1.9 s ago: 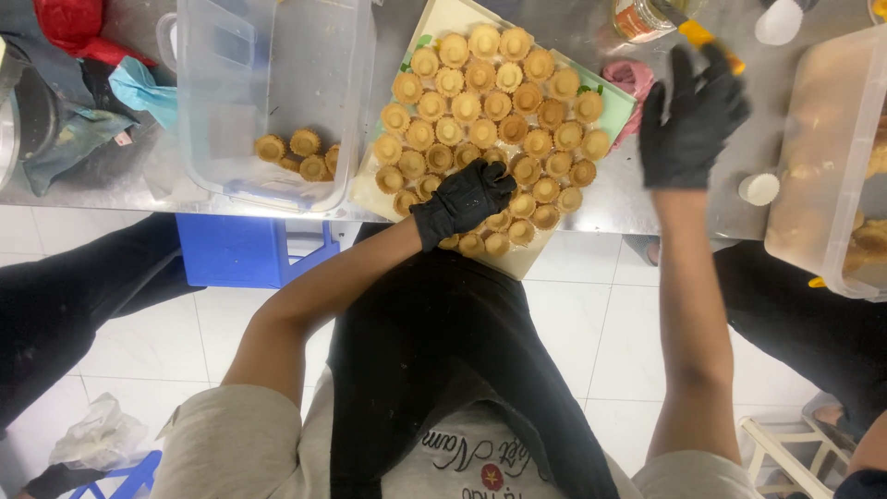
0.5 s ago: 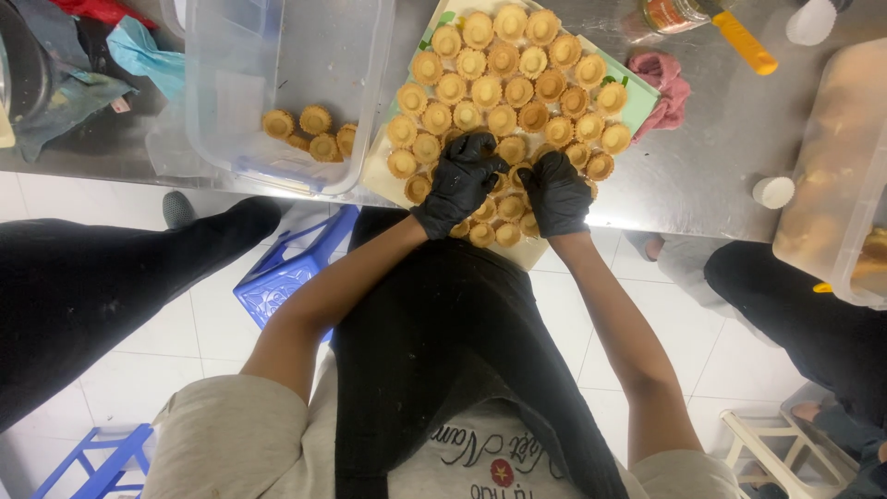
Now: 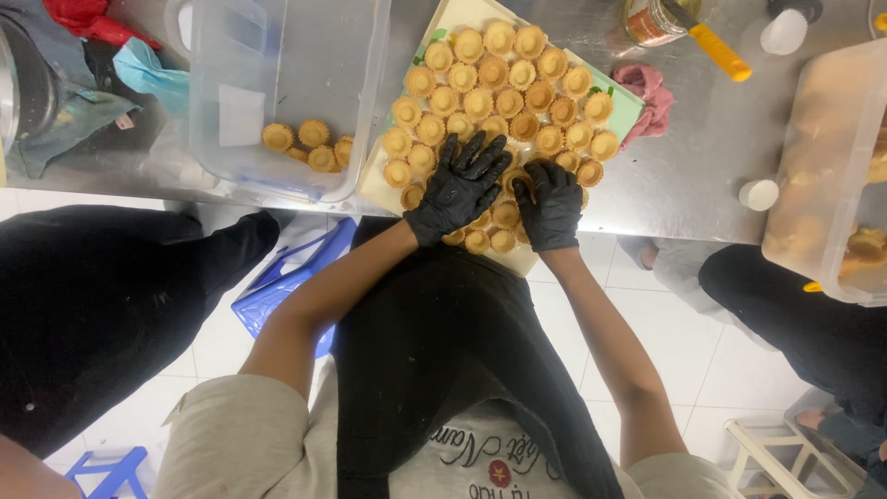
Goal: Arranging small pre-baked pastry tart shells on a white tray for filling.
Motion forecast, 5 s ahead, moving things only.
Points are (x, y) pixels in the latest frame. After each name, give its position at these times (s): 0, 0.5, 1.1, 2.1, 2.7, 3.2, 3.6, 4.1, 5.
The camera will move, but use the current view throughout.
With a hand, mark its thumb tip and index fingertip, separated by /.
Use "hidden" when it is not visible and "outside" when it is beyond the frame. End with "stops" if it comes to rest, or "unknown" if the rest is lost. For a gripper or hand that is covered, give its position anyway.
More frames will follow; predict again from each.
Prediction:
left hand: (496, 187)/(506, 153) (498, 191)/(515, 153) (506, 192)/(524, 144) (456, 204)/(435, 153) (458, 168)/(415, 115) (458, 167)/(416, 116) (460, 175)/(428, 119) (481, 206)/(476, 145) (517, 164)/(528, 121)
right hand: (517, 187)/(529, 167) (525, 173)/(537, 142) (532, 169)/(537, 146) (484, 85)/(504, 27) (422, 108)/(412, 56) (429, 115)/(414, 83) (457, 112)/(450, 69) (561, 145)/(596, 101) (526, 162)/(539, 117)

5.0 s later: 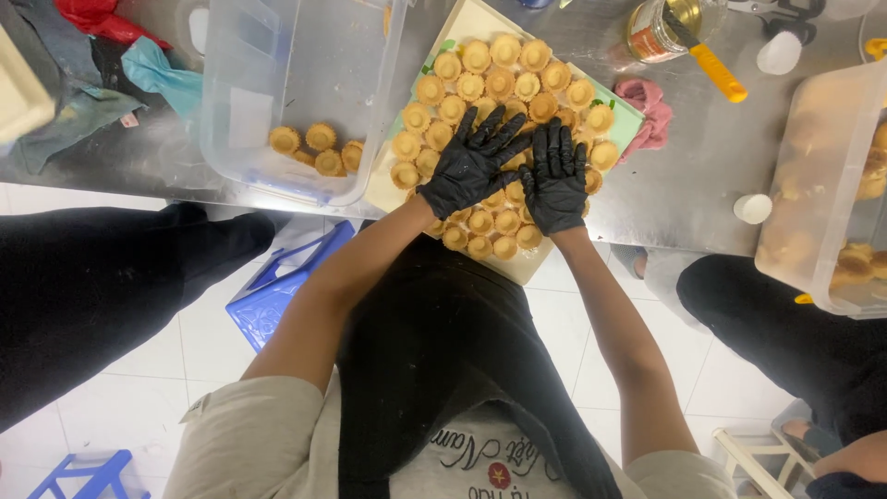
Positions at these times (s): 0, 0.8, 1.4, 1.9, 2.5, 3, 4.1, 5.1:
white and green tray of tart shells: (502, 140) (502, 140) (502, 140) (502, 140) (502, 140) (502, 140) (476, 136) (469, 153)
left hand: (518, 173)/(531, 132) (497, 198)/(506, 137) (497, 197)/(512, 139) (503, 196)/(511, 130) (490, 263)/(502, 201) (492, 256)/(506, 205) (455, 255)/(453, 224) (408, 242)/(402, 204)
right hand: (525, 172)/(540, 129) (508, 196)/(519, 156) (512, 190)/(511, 161) (506, 184)/(517, 142) (524, 80)/(522, 44) (529, 78)/(521, 48) (613, 131)/(620, 88) (602, 192)/(605, 180)

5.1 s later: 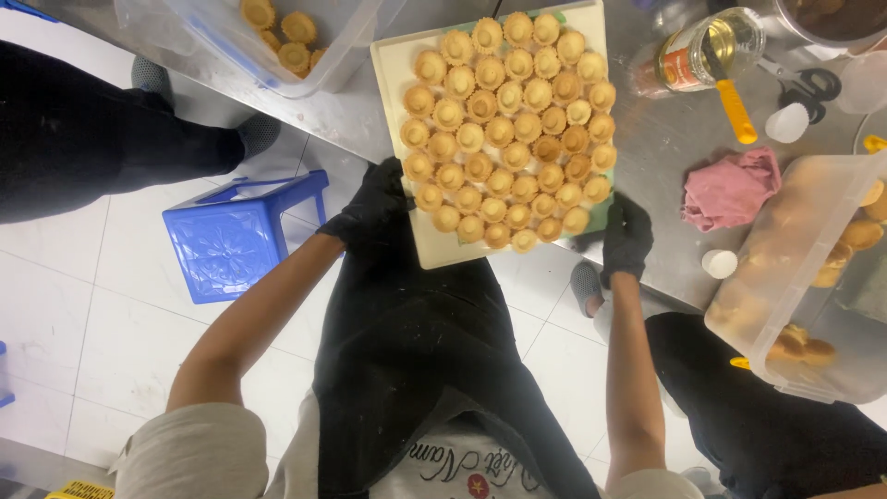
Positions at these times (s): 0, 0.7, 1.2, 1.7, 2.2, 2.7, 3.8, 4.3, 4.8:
white and green tray of tart shells: (502, 132) (524, 106) (527, 120) stops
left hand: (416, 207)/(420, 166) (443, 100)/(426, 49) (469, 174)/(469, 114) (459, 209)/(485, 169) (454, 222)/(486, 210) (451, 216)/(481, 210) (479, 219)/(499, 180) (482, 210)/(482, 137) (481, 210)/(487, 141)
right hand: (615, 209)/(622, 198) (590, 172)/(620, 149) (556, 183)/(599, 154) (510, 194)/(541, 155) (478, 217)/(502, 177) (478, 214)/(501, 174) (482, 213)/(501, 177) (501, 203)/(528, 160) (504, 195)/(523, 154)

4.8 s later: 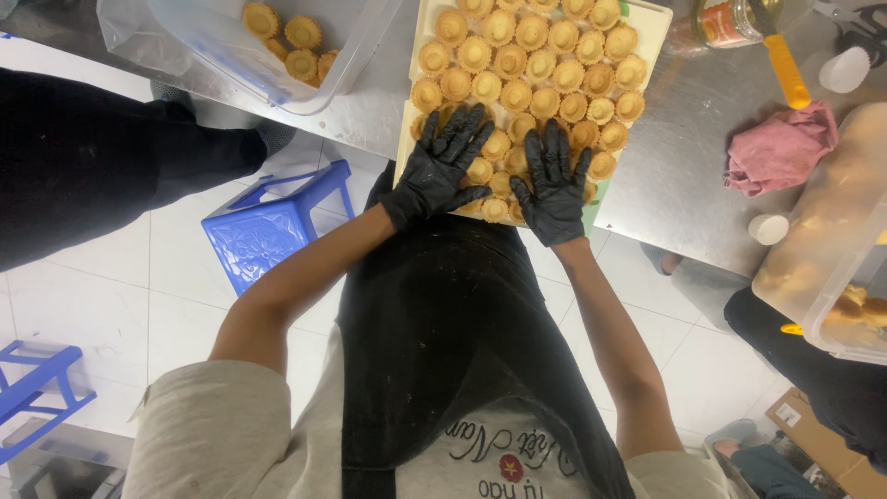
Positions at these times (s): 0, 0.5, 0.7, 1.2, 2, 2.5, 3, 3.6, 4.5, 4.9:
left hand: (490, 197)/(490, 125) (436, 158)/(436, 112) (439, 157)/(442, 111) (436, 132)/(428, 80) outside outside outside (513, 11)/outside (520, 2)/outside (523, 0)/outside
right hand: (513, 178)/(530, 134) (626, 196)/(648, 170) (602, 188)/(624, 162) (648, 180)/(670, 148) (620, 26)/outside (573, 24)/outside (545, 38)/(546, 9) (552, 20)/(539, 2) (624, 29)/outside (670, 105)/(683, 75)

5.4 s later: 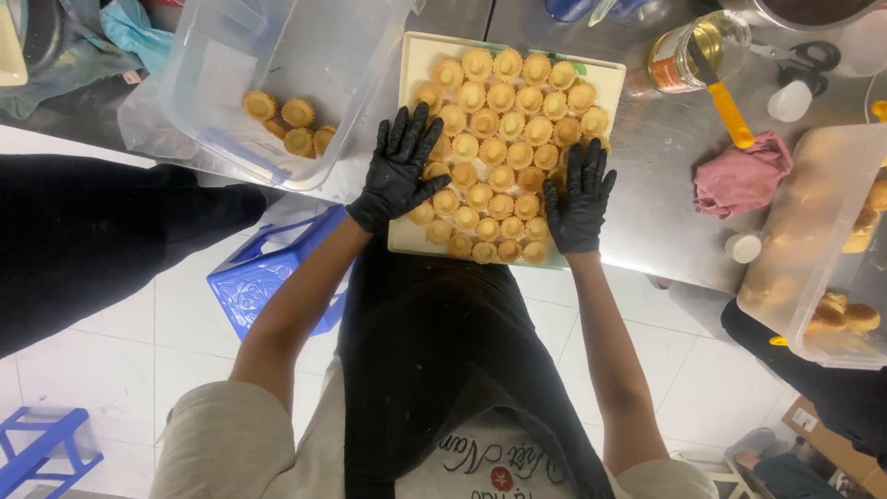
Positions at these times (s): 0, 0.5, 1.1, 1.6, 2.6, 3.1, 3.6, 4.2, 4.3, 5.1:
white and green tray of tart shells: (500, 152) (500, 152) (500, 152) (500, 152) (525, 164) (550, 122) (528, 111) outside outside outside
left hand: (447, 181)/(437, 121) (482, 213)/(479, 156) (514, 222)/(515, 165) (391, 219)/(368, 199) (403, 269)/(425, 232) (364, 253)/(384, 200) (313, 233)/(333, 175) (329, 154)/(330, 85) (320, 124)/(304, 33) (382, 19)/outside
right hand: (553, 185)/(577, 147) (511, 183)/(538, 143) (511, 185)/(534, 144) (608, 251)/(608, 238) (577, 301)/(570, 255) (602, 237)/(594, 206) (547, 217)/(573, 182) (591, 12)/outside outside outside

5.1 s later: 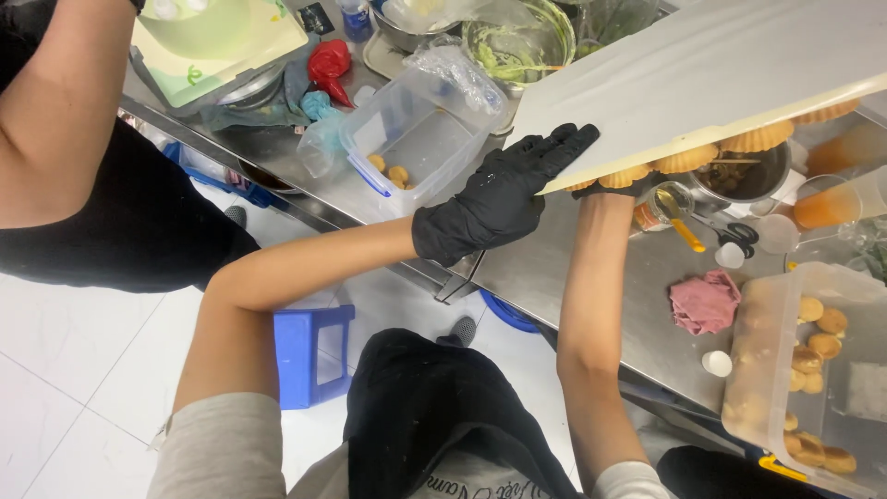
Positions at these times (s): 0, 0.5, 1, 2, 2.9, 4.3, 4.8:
white and green tray of tart shells: (707, 90) (644, 84) (546, 140) (595, 245) (589, 326) (515, 290) (515, 290)
left hand: (532, 196)/(590, 130) (513, 180)/(547, 111) (435, 243)/(446, 229) (446, 317)/(470, 276) (447, 369)/(461, 345) (506, 332)/(506, 291) (512, 320)/(515, 280)
right hand: (659, 111)/(632, 80) (660, 88)/(622, 60) (739, 220)/(760, 194) (634, 378)/(658, 343) (605, 443)/(621, 413) (513, 328)/(537, 301) (515, 319)/(539, 292)

